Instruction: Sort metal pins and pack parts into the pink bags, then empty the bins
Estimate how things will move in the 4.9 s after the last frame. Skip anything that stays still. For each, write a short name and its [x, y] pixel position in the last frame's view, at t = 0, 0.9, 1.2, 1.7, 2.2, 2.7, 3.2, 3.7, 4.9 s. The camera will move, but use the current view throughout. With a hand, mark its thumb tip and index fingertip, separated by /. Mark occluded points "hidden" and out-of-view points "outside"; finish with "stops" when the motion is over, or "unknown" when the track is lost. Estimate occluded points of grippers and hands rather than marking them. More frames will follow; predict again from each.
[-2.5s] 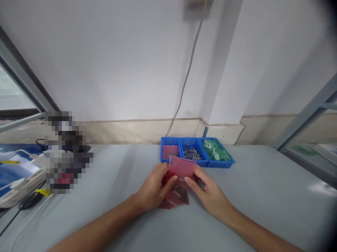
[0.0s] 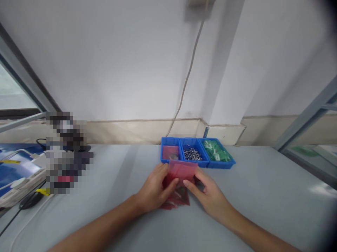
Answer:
right hand: [186, 179]/[183, 177] [185, 179]/[181, 175] [185, 179]/[183, 179] [186, 179]/[186, 184] [186, 179]/[184, 182] [185, 180]/[186, 184] [186, 180]/[182, 177] [185, 181]/[180, 176] [186, 179]/[185, 182]

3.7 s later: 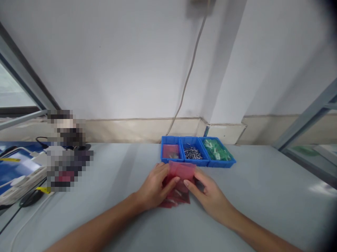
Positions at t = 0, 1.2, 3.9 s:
right hand: [186, 179]/[180, 174] [186, 178]/[185, 181] [188, 177]/[188, 179]

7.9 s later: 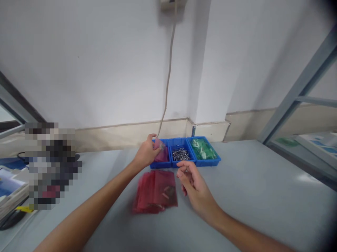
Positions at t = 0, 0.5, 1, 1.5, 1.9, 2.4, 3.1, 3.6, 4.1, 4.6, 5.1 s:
pink plastic bag with metal parts: [160, 148] [162, 151] [162, 153] [163, 156] [156, 154] stops
pink plastic bag with metal parts: [166, 189] [166, 189] [166, 189] [166, 189] [163, 188] [165, 193] [164, 181] [166, 179] [164, 178] [165, 174] [165, 169]
left hand: [159, 148]/[157, 136] [158, 154]/[162, 143] [155, 158]/[162, 151] [158, 156]/[164, 153] [159, 162]/[161, 163] [160, 176]/[162, 175] [163, 178]/[161, 163] [155, 182]/[169, 171] [159, 177]/[166, 172] [161, 178]/[163, 179] [154, 179]/[166, 171]
right hand: [180, 170]/[177, 166] [179, 171]/[176, 166] [177, 171]/[175, 167] [176, 171]/[174, 167] [169, 183]/[167, 176] [174, 181]/[169, 178] [174, 172]/[175, 164] [178, 166]/[177, 168] [173, 174]/[172, 173] [176, 169]/[179, 168] [178, 171]/[176, 171]

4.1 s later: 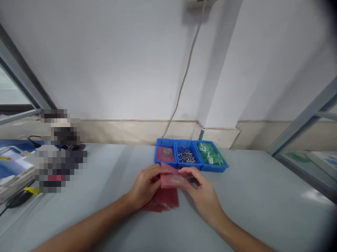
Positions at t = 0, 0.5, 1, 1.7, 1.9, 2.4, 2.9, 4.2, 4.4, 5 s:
pink plastic bag with metal parts: [174, 178] [175, 174] [176, 169] [176, 178] [174, 175] [177, 171] [175, 176] [175, 177] [173, 176] [175, 179]
left hand: [165, 176]/[172, 173] [168, 178]/[169, 179] [160, 177]/[173, 171] [161, 175]/[171, 171] [162, 173]/[169, 173] [166, 174]/[167, 177] [165, 176]/[168, 174] [162, 179]/[170, 172] [165, 178]/[168, 175] [167, 185]/[170, 184]
right hand: [180, 175]/[179, 174] [184, 171]/[185, 169] [185, 173]/[183, 173] [185, 171]/[184, 169] [184, 173]/[180, 174] [182, 174]/[179, 178] [184, 171]/[184, 166] [184, 173]/[179, 171] [181, 178]/[176, 175] [181, 172]/[183, 172]

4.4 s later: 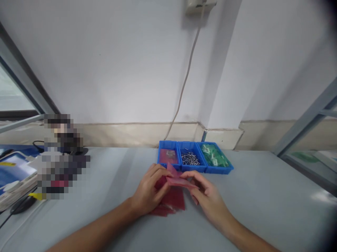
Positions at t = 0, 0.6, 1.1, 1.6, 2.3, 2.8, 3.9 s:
pink plastic bag with metal parts: [178, 179] [180, 183] [180, 173] [181, 180] [179, 180] [182, 175] [182, 174]
left hand: [169, 181]/[173, 178] [172, 189]/[175, 188] [171, 188]/[180, 180] [165, 183]/[180, 174] [169, 180]/[176, 177] [174, 183]/[173, 184] [170, 184]/[180, 178]
right hand: [186, 181]/[181, 178] [186, 175]/[187, 175] [191, 175]/[187, 177] [190, 174]/[188, 176] [189, 181]/[185, 180] [187, 177]/[184, 180] [191, 172]/[190, 179]

